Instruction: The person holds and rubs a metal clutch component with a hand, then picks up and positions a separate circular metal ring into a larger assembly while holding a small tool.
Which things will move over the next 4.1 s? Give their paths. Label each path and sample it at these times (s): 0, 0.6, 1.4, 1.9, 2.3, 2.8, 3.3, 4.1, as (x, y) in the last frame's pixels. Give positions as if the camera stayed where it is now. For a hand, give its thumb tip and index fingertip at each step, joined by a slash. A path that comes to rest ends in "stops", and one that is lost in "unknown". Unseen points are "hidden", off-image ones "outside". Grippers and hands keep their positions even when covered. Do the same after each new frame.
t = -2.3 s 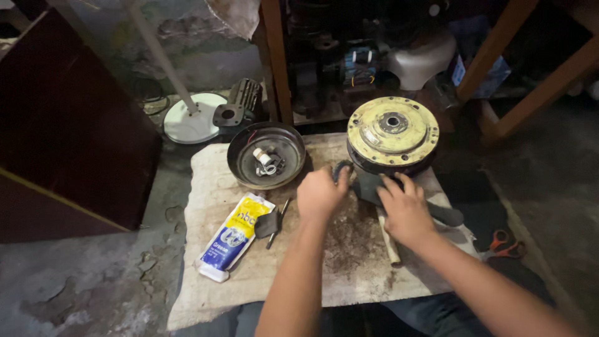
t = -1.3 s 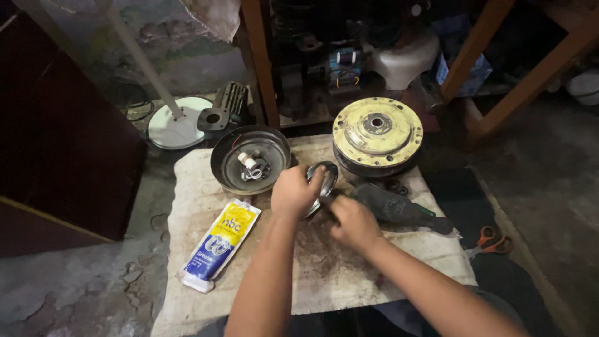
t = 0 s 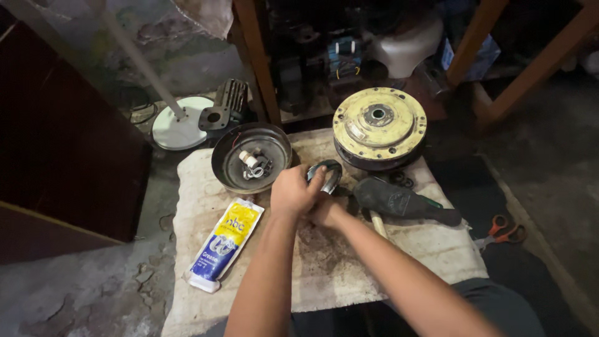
shiny metal ring: (323, 183) (325, 188) (319, 185) (325, 177) (325, 180) (314, 193) (322, 182) (320, 181)
left hand: (326, 168)/(311, 177) (332, 177)/(312, 179) (333, 160)/(316, 171) (325, 171)/(319, 177) (332, 161)/(317, 168) (334, 163)/(314, 173) (327, 166)/(314, 179) (308, 175)/(308, 184)
right hand: (303, 213)/(305, 203) (316, 223)/(311, 212) (322, 206)/(322, 203) (320, 201)/(321, 190) (310, 212)/(309, 211) (326, 205)/(319, 202) (317, 211)/(317, 205) (313, 214)/(317, 206)

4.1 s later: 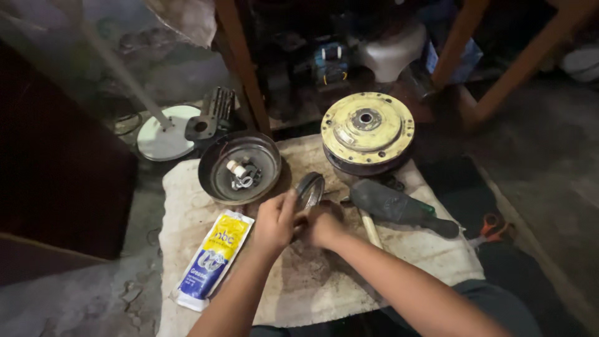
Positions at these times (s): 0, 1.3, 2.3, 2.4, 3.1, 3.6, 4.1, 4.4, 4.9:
shiny metal ring: (308, 197) (301, 211) (302, 203) (306, 202) (304, 205) (301, 209) (309, 200) (299, 209) (290, 206)
dark piece of sandpaper: hidden hidden hidden (299, 227) hidden hidden hidden (323, 216) (321, 202)
left hand: (294, 191)/(295, 200) (298, 181)/(295, 205) (285, 179)/(292, 210) (282, 169)/(286, 199) (312, 180)/(295, 193) (309, 168)/(294, 188) (313, 173)/(296, 187) (302, 172)/(289, 183) (287, 167)/(281, 180)
right hand: (303, 229)/(307, 220) (304, 236)/(301, 227) (296, 228)/(294, 216) (295, 237)/(295, 220) (301, 233)/(295, 224) (306, 222)/(303, 212) (297, 232)/(298, 228) (325, 216)/(319, 209) (333, 203)/(326, 190)

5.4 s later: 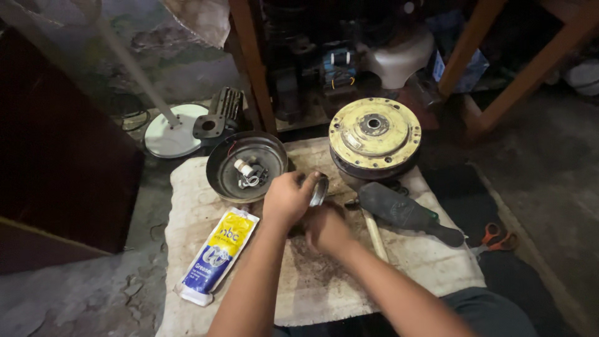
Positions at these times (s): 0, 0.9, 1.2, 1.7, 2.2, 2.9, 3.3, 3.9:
shiny metal ring: (314, 194) (303, 203) (306, 201) (312, 199) (316, 194) (317, 204) (323, 205) (319, 185)
dark piece of sandpaper: (325, 203) (318, 211) (294, 237) (299, 238) (302, 235) (306, 226) (312, 223) (322, 217)
left hand: (318, 174)/(305, 182) (301, 172)/(291, 180) (301, 172)/(293, 179) (315, 173)/(301, 180) (319, 172)/(307, 180) (333, 185)/(306, 173) (334, 176)/(317, 187) (312, 156)/(301, 168)
right hand: (308, 236)/(295, 217) (328, 228)/(327, 215) (304, 252)/(292, 234) (295, 246)/(289, 228) (297, 241)/(297, 234) (306, 243)/(304, 214) (317, 241)/(331, 214) (319, 230)/(328, 213)

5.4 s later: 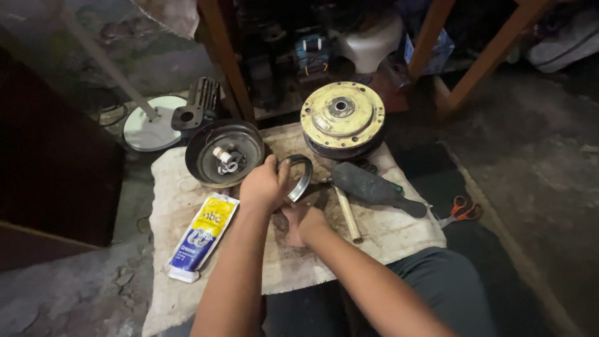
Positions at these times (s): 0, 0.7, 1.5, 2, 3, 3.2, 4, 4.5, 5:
left hand: (287, 163)/(275, 168) (293, 170)/(279, 178) (289, 170)/(287, 183) (305, 161)/(282, 172) (306, 164)/(282, 173) (302, 166)/(281, 173) stops
right hand: (290, 238)/(282, 206) (286, 244)/(281, 207) (286, 242)/(281, 202) (281, 238)/(280, 212) (288, 227)/(279, 216) (287, 222)/(285, 215) (307, 218)/(287, 203) (302, 238)/(289, 204) (291, 225)/(283, 212)

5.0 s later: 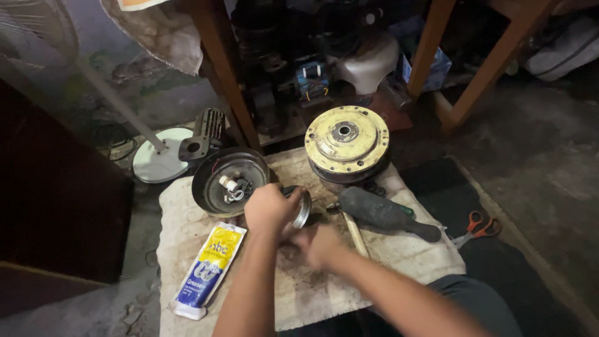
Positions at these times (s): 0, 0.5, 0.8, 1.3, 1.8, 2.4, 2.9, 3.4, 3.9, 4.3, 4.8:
shiny metal ring: (298, 211) (298, 213) (305, 195) (288, 195) (292, 208) (296, 203) (296, 204) (295, 201) (292, 208) (292, 206) (287, 213)
dark piece of sandpaper: hidden hidden (315, 197) hidden hidden hidden (304, 212) (296, 227) (298, 202) (308, 181) (292, 193)
left hand: (303, 191)/(282, 198) (310, 196)/(300, 195) (309, 179)/(295, 181) (295, 177)/(276, 179) (292, 183)/(278, 190) (294, 178)/(281, 193) (295, 174)/(283, 188) (292, 176)/(281, 189) (292, 199)/(280, 189) (289, 203)/(282, 199) (286, 210)/(278, 203)
right hand: (298, 250)/(290, 236) (301, 244)/(296, 225) (311, 214)/(309, 192) (307, 225)/(303, 207) (299, 217)/(296, 212) (302, 237)/(289, 221) (315, 233)/(295, 215) (300, 242)/(285, 227) (313, 210)/(306, 202) (313, 176)/(314, 168) (295, 203)/(287, 182)

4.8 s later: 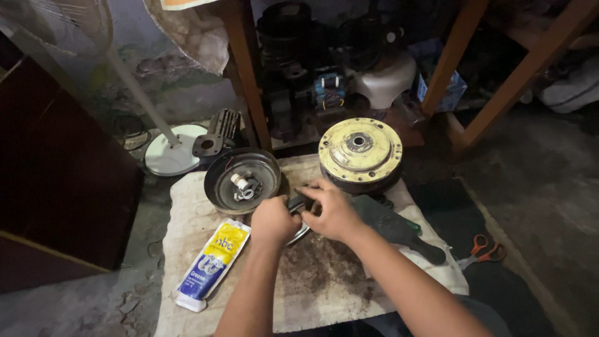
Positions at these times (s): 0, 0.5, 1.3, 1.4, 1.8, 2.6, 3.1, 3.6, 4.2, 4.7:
shiny metal ring: (298, 218) (300, 222) (295, 224) (294, 222) (297, 221) (306, 218) (310, 215) (309, 211) stops
left hand: (297, 215)/(290, 207) (297, 217)/(293, 212) (294, 218)/(290, 214) (296, 218)/(293, 213) (298, 217)/(298, 204) (299, 221)/(298, 211) (306, 225)/(302, 214) (306, 220)/(302, 210) (304, 219)/(297, 213) (302, 222)/(297, 216)
right hand: (307, 209)/(302, 187) (298, 186)/(306, 176) (285, 192)/(292, 201) (288, 192)/(292, 201) (299, 190)/(298, 192) (316, 188)/(314, 187) (318, 183)/(310, 186) (312, 179)/(310, 184) (304, 178)/(305, 173) (307, 177)/(307, 179)

